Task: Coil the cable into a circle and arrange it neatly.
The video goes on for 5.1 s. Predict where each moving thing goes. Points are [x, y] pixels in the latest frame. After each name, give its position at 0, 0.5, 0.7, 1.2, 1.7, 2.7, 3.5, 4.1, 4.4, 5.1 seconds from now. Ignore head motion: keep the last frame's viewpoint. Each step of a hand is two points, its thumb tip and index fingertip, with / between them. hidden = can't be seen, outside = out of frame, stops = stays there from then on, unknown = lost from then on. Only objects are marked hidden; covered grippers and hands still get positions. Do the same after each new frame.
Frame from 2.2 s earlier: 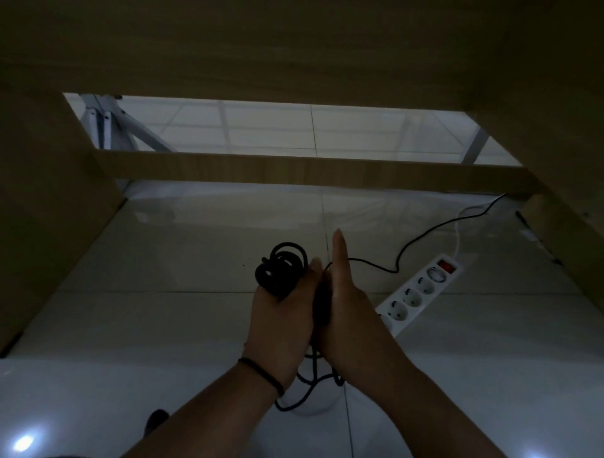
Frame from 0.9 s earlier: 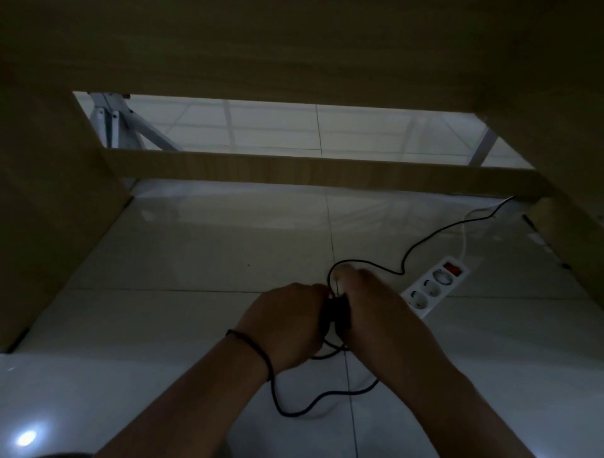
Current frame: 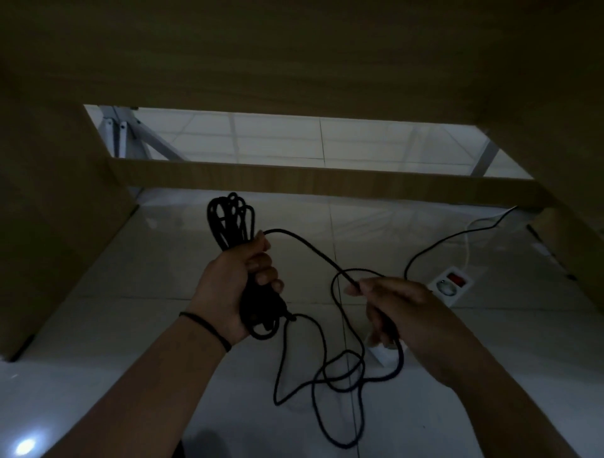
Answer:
black cable: [249, 272] [296, 304] [300, 307] [282, 289] [217, 263] [302, 321] [243, 290] [287, 317] [301, 319] [294, 304]
left hand: [266, 235]/[266, 248] [321, 255]/[304, 290] [334, 271]/[327, 299] [283, 241]/[293, 268] [206, 220]/[217, 238] [329, 278]/[337, 305] [278, 255]/[279, 277] [327, 275]/[299, 297] [338, 275]/[327, 301] [306, 251]/[300, 288]
right hand: [364, 277]/[344, 290] [330, 284]/[328, 258] [314, 304]/[308, 323] [305, 310]/[301, 314] [323, 313]/[327, 331] [327, 304]/[322, 315] [376, 298]/[381, 318] [361, 270]/[355, 252] [325, 283]/[311, 291] [304, 309]/[288, 298]

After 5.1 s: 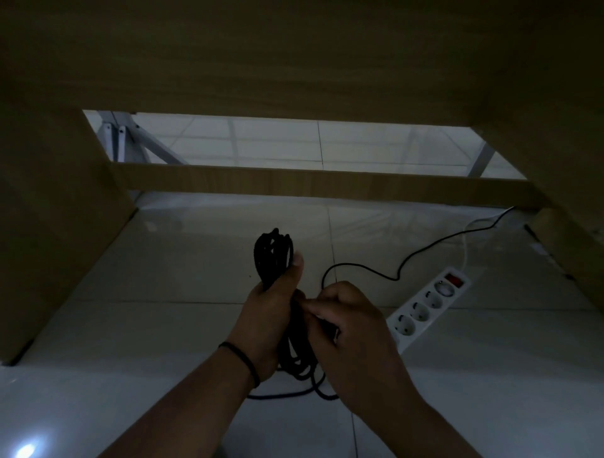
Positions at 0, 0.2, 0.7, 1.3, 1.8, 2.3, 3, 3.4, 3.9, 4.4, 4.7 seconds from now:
black cable: [291, 307] [284, 303] [221, 271] [331, 317] [347, 318] [349, 309] [329, 314] [338, 336] [344, 339] [390, 319] [370, 340]
left hand: [302, 254]/[296, 291] [289, 255]/[281, 293] [222, 228]/[230, 252] [342, 305]/[355, 283] [352, 334]/[341, 321] [342, 314]/[333, 324] [318, 329]/[320, 319] [325, 318]/[338, 297] [326, 318]/[335, 259] [305, 278]/[302, 287] [295, 251]/[295, 275]
right hand: [301, 312]/[285, 301] [305, 316]/[292, 307] [300, 328]/[301, 347] [315, 293]/[360, 247] [369, 277]/[373, 276] [377, 256]/[377, 248] [344, 349]/[344, 338] [320, 342]/[327, 345] [313, 340]/[316, 337] [358, 293]/[364, 310] [328, 299]/[353, 331]

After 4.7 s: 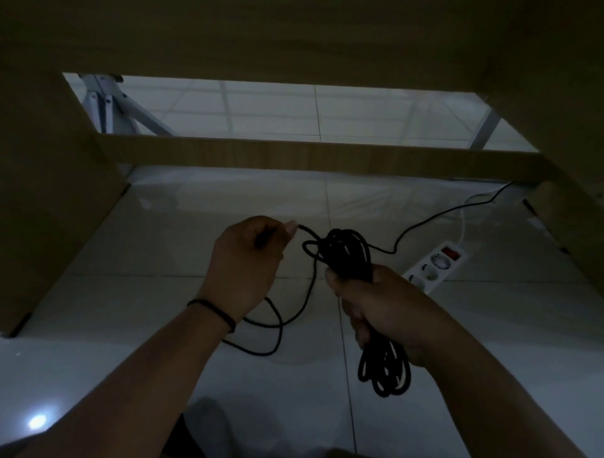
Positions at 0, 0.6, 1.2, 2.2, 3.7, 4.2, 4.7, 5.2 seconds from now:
black cable: [366, 307] [369, 284] [368, 280] [447, 264] [346, 294] [337, 306] [375, 298] [396, 283]
left hand: [291, 220]/[291, 244] [328, 268]/[342, 249] [343, 276]/[349, 262] [313, 261]/[323, 271] [304, 237]/[319, 216] [308, 242]/[332, 226] [281, 223]/[292, 220] [331, 275]/[332, 259]
right hand: [324, 267]/[349, 297] [349, 238]/[357, 273] [345, 235]/[338, 250] [457, 215]/[452, 232] [322, 252]/[323, 275] [304, 267]/[305, 297] [330, 273]/[344, 292] [356, 262]/[362, 266]

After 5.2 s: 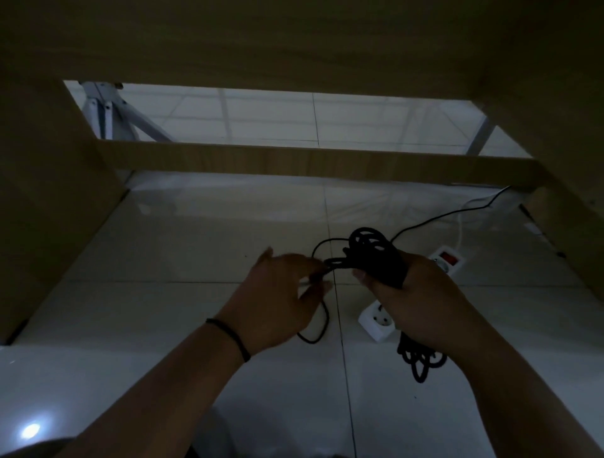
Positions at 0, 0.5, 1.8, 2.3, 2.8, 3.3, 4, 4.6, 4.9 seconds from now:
black cable: [394, 288] [376, 296] [336, 297] [322, 301] [342, 291] [325, 313] [326, 302] [281, 290] [299, 303]
left hand: [330, 281]/[331, 264] [303, 245]/[311, 257] [379, 272]/[369, 262] [331, 253]/[335, 252] [312, 227]/[300, 221] [318, 302]/[310, 302] [316, 299]/[311, 306] [314, 267]/[312, 281] [329, 265]/[329, 284]
right hand: [355, 267]/[361, 271] [350, 255]/[348, 270] [331, 279]/[319, 269] [304, 317]/[297, 313] [334, 292]/[340, 304] [336, 364]/[337, 327] [325, 323]/[334, 242] [398, 230]/[388, 250] [376, 232]/[359, 256]

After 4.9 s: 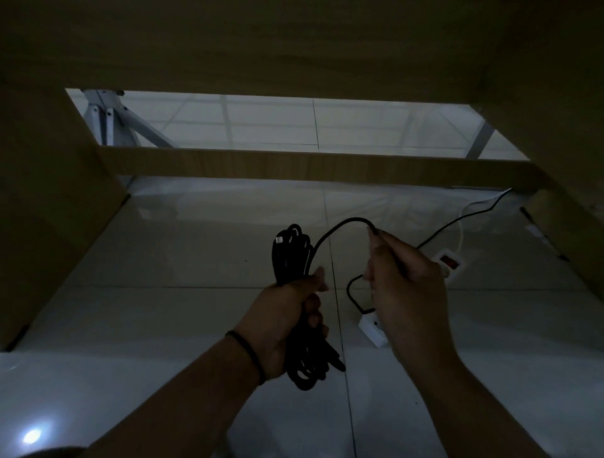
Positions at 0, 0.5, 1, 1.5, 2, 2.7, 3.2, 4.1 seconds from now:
black cable: [299, 308] [294, 300] [299, 298] [272, 271] [239, 257] [267, 270] [312, 311] [303, 300]
left hand: [329, 270]/[329, 289] [300, 240]/[322, 275] [309, 241]/[341, 256] [273, 227]/[279, 257] [237, 211]/[245, 233] [297, 238]/[286, 261] [342, 276]/[351, 292] [333, 272]/[329, 287]
right hand: [375, 237]/[359, 260] [321, 266]/[309, 239] [312, 279]/[294, 265] [302, 284]/[307, 289] [298, 282]/[291, 274] [342, 310]/[337, 312] [339, 304]/[328, 307] [379, 263]/[376, 267]

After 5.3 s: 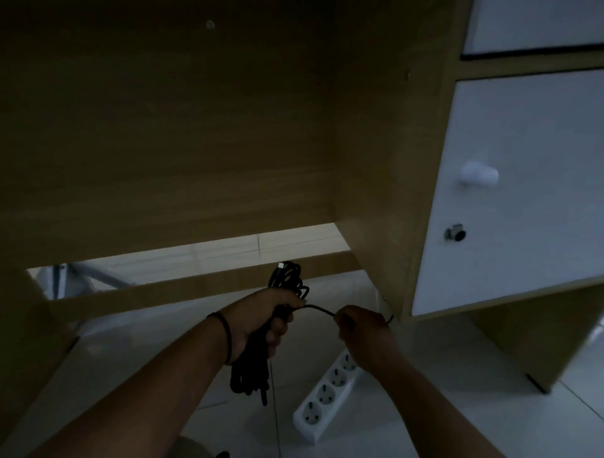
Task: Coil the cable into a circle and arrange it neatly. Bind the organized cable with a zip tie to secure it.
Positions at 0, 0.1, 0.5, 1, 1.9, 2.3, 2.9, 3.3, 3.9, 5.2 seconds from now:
black cable: [269, 329] [265, 338] [277, 347] [286, 358] [303, 328] [303, 323] [307, 325] [307, 317] [329, 316] [348, 315]
left hand: [307, 304]/[293, 320] [301, 313]/[299, 332] [293, 325]/[296, 332] [311, 326]/[301, 343] [314, 301]/[317, 300] [307, 299]/[315, 304] [300, 303]/[314, 311] [303, 295]/[313, 299] [293, 301]/[315, 302] [310, 307]/[327, 315]
right hand: [341, 312]/[338, 325] [338, 313]/[343, 328] [337, 321]/[336, 332] [322, 314]/[312, 310] [311, 330]/[309, 325] [308, 330]/[312, 301] [328, 329]/[328, 335] [318, 321]/[323, 332] [330, 322]/[328, 312] [346, 327]/[340, 318]

